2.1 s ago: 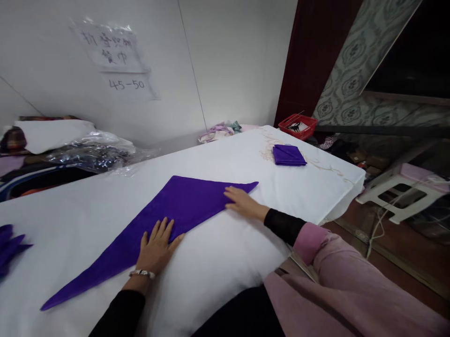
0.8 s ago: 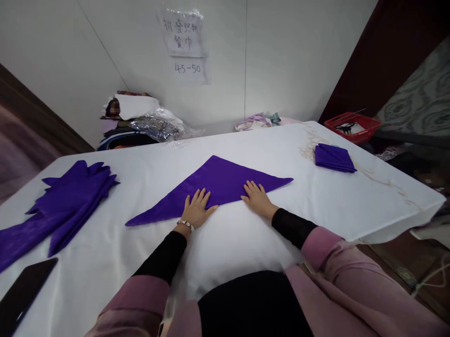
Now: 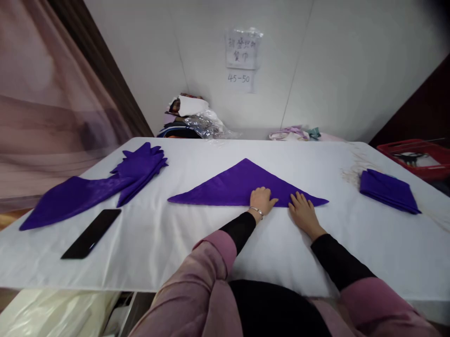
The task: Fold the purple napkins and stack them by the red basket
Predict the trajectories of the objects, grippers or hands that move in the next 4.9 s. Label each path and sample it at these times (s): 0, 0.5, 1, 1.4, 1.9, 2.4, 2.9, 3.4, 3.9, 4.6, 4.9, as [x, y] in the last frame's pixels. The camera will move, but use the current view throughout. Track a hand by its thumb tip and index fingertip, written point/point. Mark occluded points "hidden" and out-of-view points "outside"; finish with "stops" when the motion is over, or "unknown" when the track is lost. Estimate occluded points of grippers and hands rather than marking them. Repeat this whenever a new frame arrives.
left hand: [277, 198]/[270, 197] [256, 201]/[252, 201] [216, 200]/[213, 201] [187, 199]/[185, 201] [174, 197]/[171, 190] [240, 215]/[236, 198] [183, 202]/[174, 193] [240, 209]/[237, 193] [208, 196]/[201, 186] [247, 208]/[245, 193] [245, 206]/[244, 192]
right hand: [290, 204]/[291, 195] [291, 204]/[292, 196] [291, 205]/[292, 196] [291, 205]/[293, 196] [291, 204]/[293, 196] [291, 204]/[293, 196] [291, 205]/[292, 196] [291, 205]/[292, 196] [291, 205]/[291, 196] [288, 203]/[288, 194] [248, 209]/[248, 196]

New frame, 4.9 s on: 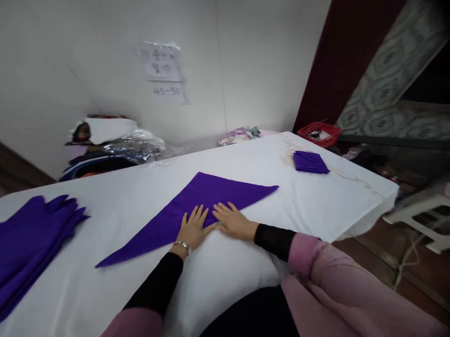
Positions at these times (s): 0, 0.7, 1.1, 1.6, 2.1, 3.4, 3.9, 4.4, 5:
right hand: [217, 227]/[214, 212] [247, 217]/[246, 200] [261, 208]/[264, 194] unknown

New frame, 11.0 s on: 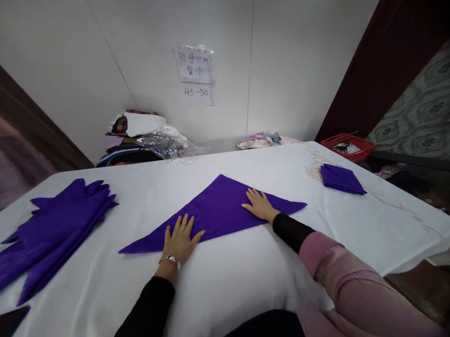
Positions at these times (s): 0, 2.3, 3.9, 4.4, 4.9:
right hand: [242, 203]/[245, 192] [287, 195]/[291, 186] [291, 195]/[295, 188] [246, 203]/[249, 189] [263, 201]/[265, 190]

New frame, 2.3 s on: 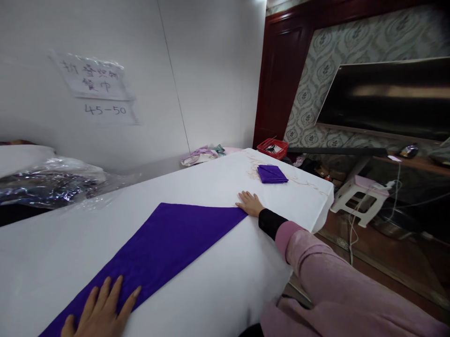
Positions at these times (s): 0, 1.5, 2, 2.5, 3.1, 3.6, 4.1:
right hand: [236, 203]/[239, 194] [240, 202]/[242, 194] [196, 228]/[198, 211] [215, 218]/[216, 206] [241, 201]/[241, 194] [182, 236]/[183, 220] [201, 223]/[202, 210]

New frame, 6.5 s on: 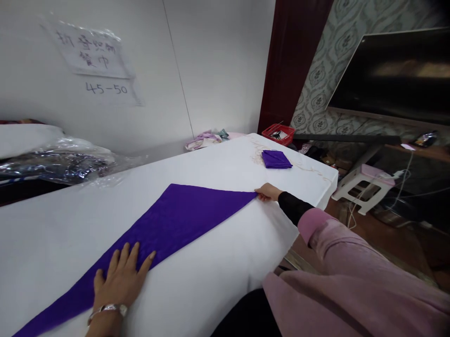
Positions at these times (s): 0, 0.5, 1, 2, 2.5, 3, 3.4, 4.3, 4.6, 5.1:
left hand: [147, 256]/[137, 243] [148, 256]/[137, 243] [149, 255]/[137, 243] [146, 255]/[136, 243] [145, 256]/[137, 244] [147, 255]/[137, 243] [153, 255]/[139, 243] [247, 222]/[241, 208] unknown
right hand: [253, 190]/[258, 195] [255, 190]/[259, 193] [255, 191]/[261, 196] [240, 208]/[235, 196] [248, 216]/[244, 200] [256, 205]/[254, 193] [257, 205]/[256, 194] [258, 195]/[255, 194] [260, 194]/[257, 193] [264, 192]/[262, 192]

